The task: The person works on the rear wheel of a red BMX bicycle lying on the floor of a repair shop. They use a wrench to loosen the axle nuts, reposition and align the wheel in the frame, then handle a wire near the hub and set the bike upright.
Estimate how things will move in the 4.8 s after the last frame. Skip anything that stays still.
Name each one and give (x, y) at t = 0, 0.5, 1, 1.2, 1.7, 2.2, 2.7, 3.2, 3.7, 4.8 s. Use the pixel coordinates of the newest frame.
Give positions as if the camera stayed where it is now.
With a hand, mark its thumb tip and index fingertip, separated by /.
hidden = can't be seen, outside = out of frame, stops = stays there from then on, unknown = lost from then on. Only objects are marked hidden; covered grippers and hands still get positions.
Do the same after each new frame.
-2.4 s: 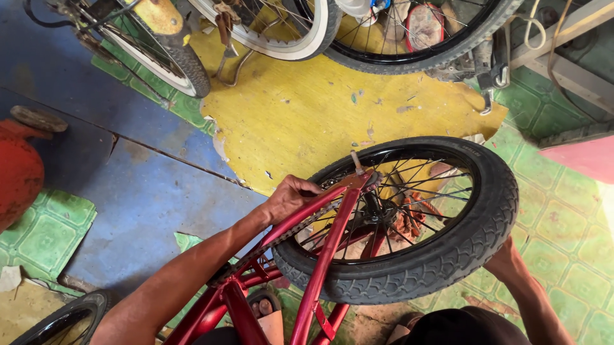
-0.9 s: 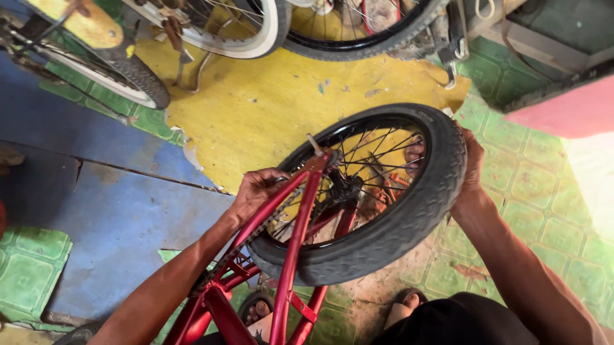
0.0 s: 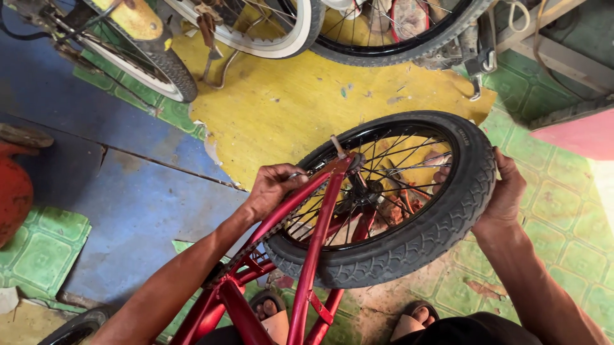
left hand: (302, 180)/(306, 175) (303, 184)/(310, 180) (310, 184)/(315, 180) (309, 179)/(315, 177) (311, 179)/(317, 174) stops

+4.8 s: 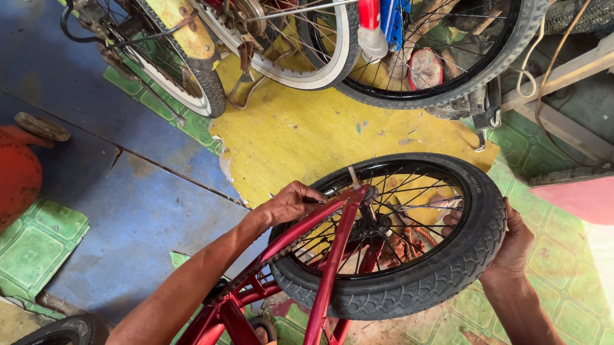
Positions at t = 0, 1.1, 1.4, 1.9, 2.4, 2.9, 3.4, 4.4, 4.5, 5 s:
black BMX rear wheel: (388, 236) (389, 235) (387, 234) (388, 235) (388, 235) (389, 235) (389, 236) (389, 236) (389, 236) (369, 235)
red BMX bicycle frame: (285, 281) (285, 282) (283, 280) (285, 280) (285, 281) (284, 280) (285, 279) (286, 281) (286, 281) (268, 277)
left hand: (317, 211)/(327, 205) (321, 207)/(328, 207) (318, 207)/(329, 206) (322, 209)/(331, 207) (320, 206)/(329, 203) (308, 208)/(323, 208) (313, 206)/(326, 207) (306, 213)/(324, 211) (312, 210)/(327, 208) (309, 220)/(314, 210)
right hand: (508, 201)/(470, 198) (511, 205)/(473, 199) (509, 200)/(470, 196) (509, 199)/(471, 199) (508, 200)/(469, 200) (509, 200)/(468, 199) (509, 200)/(468, 197) (509, 200)/(469, 201) (510, 201)/(470, 201) (476, 213)/(446, 208)

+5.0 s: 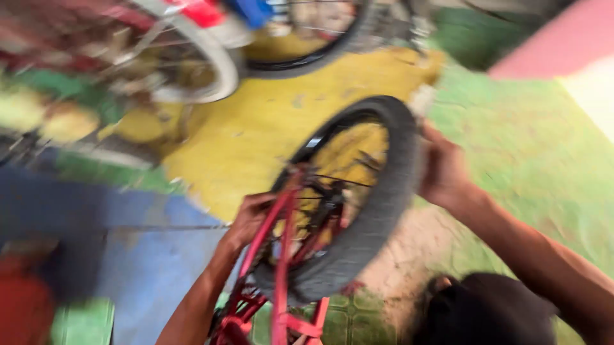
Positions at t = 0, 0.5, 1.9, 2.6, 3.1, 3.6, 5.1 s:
black BMX rear wheel: (341, 199) (321, 206) (318, 208) (315, 211) stops
red BMX bicycle frame: (269, 278) (247, 277) (235, 285) (233, 290) (230, 287) stops
left hand: (281, 212)/(287, 199) (262, 219)/(271, 207) (265, 217)/(267, 208) (259, 218)/(267, 210) stops
right hand: (425, 133)/(399, 140) (377, 230)/(367, 226) (330, 238)/(326, 237) (311, 243)/(307, 241) (309, 229)/(305, 227) (304, 245)/(299, 242) (327, 228)/(327, 218)

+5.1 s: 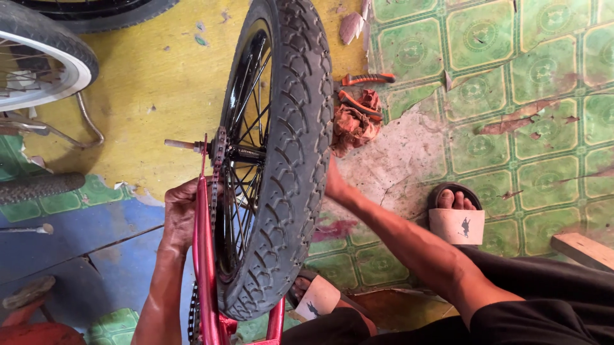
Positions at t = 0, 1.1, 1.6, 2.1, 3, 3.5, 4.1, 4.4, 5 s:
black BMX rear wheel: (273, 157) (277, 155) (280, 156) (283, 155) (284, 155) (285, 155) (299, 147) (303, 141) (309, 126)
red BMX bicycle frame: (208, 268) (211, 267) (213, 269) (214, 268) (215, 268) (215, 269) (232, 265) (243, 249) (258, 245)
left hand: (212, 193)/(213, 182) (215, 188)/(218, 181) (217, 190)/(217, 182) (215, 189)/(218, 182) (215, 188)/(218, 181) (216, 189)/(219, 183) (222, 192)/(224, 176) (215, 192)/(230, 169) (216, 190)/(231, 165)
right hand: (298, 170)/(295, 158) (276, 190)/(269, 180) (279, 189)/(271, 179) (279, 182)/(272, 171) (284, 180)/(275, 169) (285, 184)/(276, 173) (303, 160)/(292, 150) (312, 140)/(298, 132) (287, 129)/(268, 125)

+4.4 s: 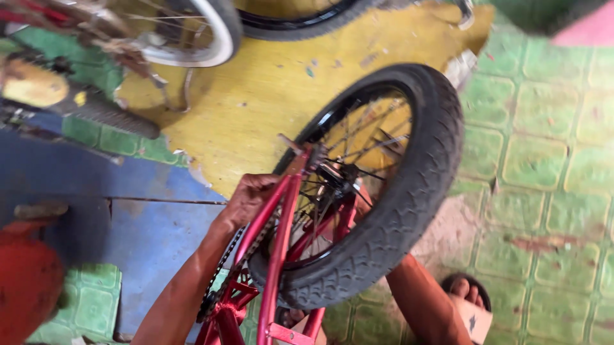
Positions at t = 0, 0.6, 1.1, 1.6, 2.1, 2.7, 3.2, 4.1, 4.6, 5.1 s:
black BMX rear wheel: (355, 186) (371, 177) (368, 177) (375, 175) (378, 173) (379, 173) (362, 178) (328, 182) (331, 183) (334, 184)
red BMX bicycle frame: (261, 259) (277, 261) (272, 261) (282, 258) (285, 256) (286, 256) (267, 257) (238, 251) (240, 253) (241, 255)
left hand: (270, 196)/(287, 183) (270, 194)/(289, 180) (269, 207)/(296, 179) (298, 173)/(298, 169) (300, 164)/(303, 165) (300, 168)/(306, 167) (285, 176)/(292, 176) (278, 192)/(280, 184) (266, 180)/(276, 178) (262, 173)/(276, 179)
right hand: (358, 189)/(346, 177) (347, 171)/(329, 160) (346, 169)/(326, 158) (348, 169)/(327, 158) (347, 171)/(321, 158) (372, 168)/(353, 160) (346, 176)/(331, 167) (337, 189)/(325, 179) (339, 187)/(327, 175) (340, 188)/(332, 175)

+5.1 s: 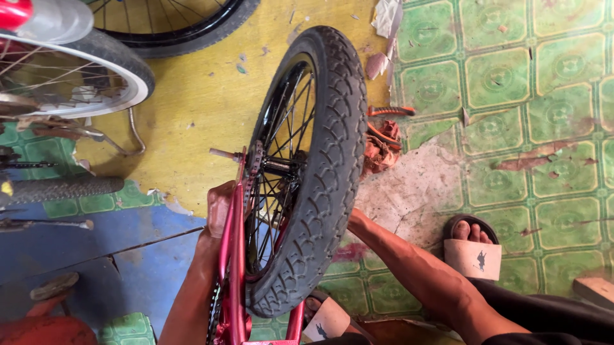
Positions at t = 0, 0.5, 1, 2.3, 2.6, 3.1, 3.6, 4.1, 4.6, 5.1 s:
black BMX rear wheel: (305, 172) (322, 164) (324, 161) (324, 161) (328, 159) (327, 157) (328, 150) (324, 154) (332, 150) (333, 150)
red BMX bicycle frame: (236, 273) (253, 270) (260, 265) (260, 266) (264, 266) (270, 262) (272, 259) (270, 260) (277, 259) (276, 261)
left hand: (228, 189)/(245, 189) (244, 181)/(253, 187) (264, 182)/(268, 191) (260, 193)/(263, 185) (263, 184)/(265, 179) (255, 184)/(263, 187) (247, 190)/(264, 187) (241, 200)/(251, 195) (244, 200)/(244, 196) (247, 200)/(250, 190)
right hand: (312, 174)/(302, 163) (326, 173)/(319, 160) (329, 178)/(323, 165) (320, 191)/(316, 175) (322, 190)/(319, 173) (319, 173)/(316, 155) (311, 153)/(305, 140) (318, 157)/(310, 142) (340, 166)/(333, 157) (331, 154)/(324, 149)

